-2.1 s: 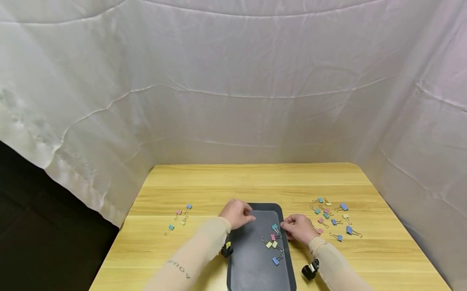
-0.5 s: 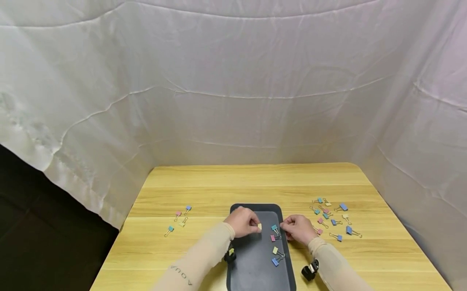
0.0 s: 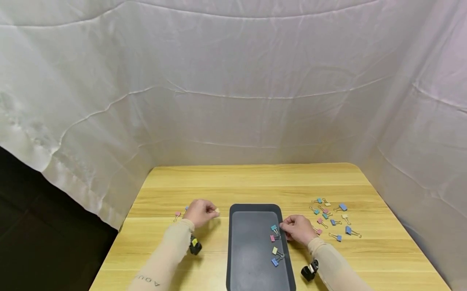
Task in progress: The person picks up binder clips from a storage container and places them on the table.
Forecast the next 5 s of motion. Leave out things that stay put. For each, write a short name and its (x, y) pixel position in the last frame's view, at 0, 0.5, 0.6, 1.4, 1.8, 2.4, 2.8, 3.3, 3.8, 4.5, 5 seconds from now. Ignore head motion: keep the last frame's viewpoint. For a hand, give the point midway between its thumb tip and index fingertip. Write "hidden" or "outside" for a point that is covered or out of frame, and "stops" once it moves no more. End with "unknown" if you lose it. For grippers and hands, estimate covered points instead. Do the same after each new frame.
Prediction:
small yellow binder clip: (217, 210) (174, 213) (170, 214) (174, 218) (173, 218) stops
pink binder clip: (272, 238) (272, 238) (272, 238) (272, 238) (272, 238) (272, 238) (272, 238) (272, 238) (272, 238) (268, 233) (241, 211)
left hand: (219, 213) (176, 216) (173, 217) (173, 215) (186, 209) (216, 210) (236, 213) (255, 222) (274, 238) (271, 234) (243, 213)

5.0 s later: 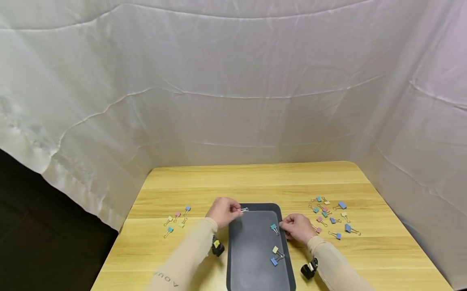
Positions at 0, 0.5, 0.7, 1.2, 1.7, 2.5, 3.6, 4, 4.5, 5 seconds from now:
pink binder clip: (240, 210) (203, 218) (197, 223) (183, 233) stops
left hand: (242, 213) (208, 219) (200, 225) (187, 234) (185, 232) (228, 224) (268, 241) (273, 247) (279, 254) (275, 248)

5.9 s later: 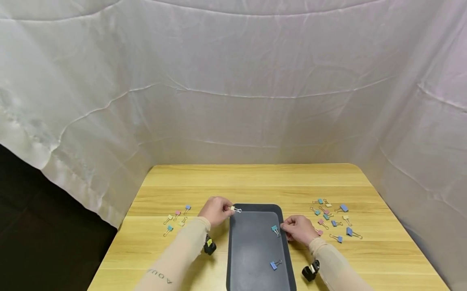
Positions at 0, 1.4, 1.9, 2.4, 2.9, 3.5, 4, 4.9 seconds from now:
yellow binder clip: (233, 209) (192, 211) stops
teal binder clip: (274, 228) (274, 228) (274, 228) (274, 228) (274, 228) (277, 230) (276, 232) (248, 213)
left hand: (235, 211) (194, 212) (202, 208) (241, 208) (264, 221) (278, 233) (278, 234) (249, 214)

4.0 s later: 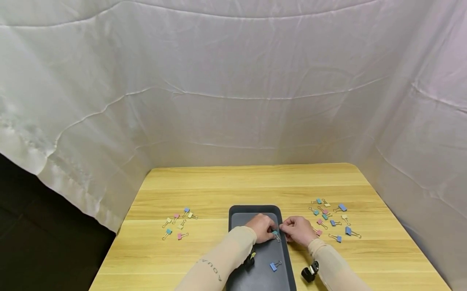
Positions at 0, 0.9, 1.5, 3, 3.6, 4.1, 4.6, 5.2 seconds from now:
teal binder clip: (275, 233) (247, 214) (203, 205) (172, 212) stops
left hand: (277, 234) (248, 215) (206, 205) (172, 208) (199, 201) (240, 214) (268, 243) (278, 270)

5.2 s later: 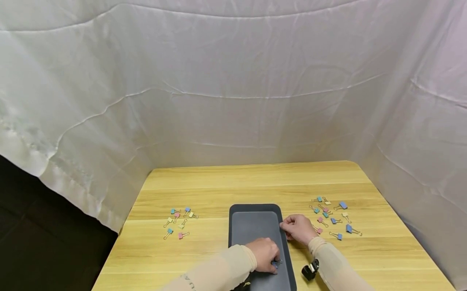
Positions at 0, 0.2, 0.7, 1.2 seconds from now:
blue binder clip: (274, 264) (276, 266) (265, 243) hidden
left hand: (278, 268) (279, 269) (268, 245) unknown

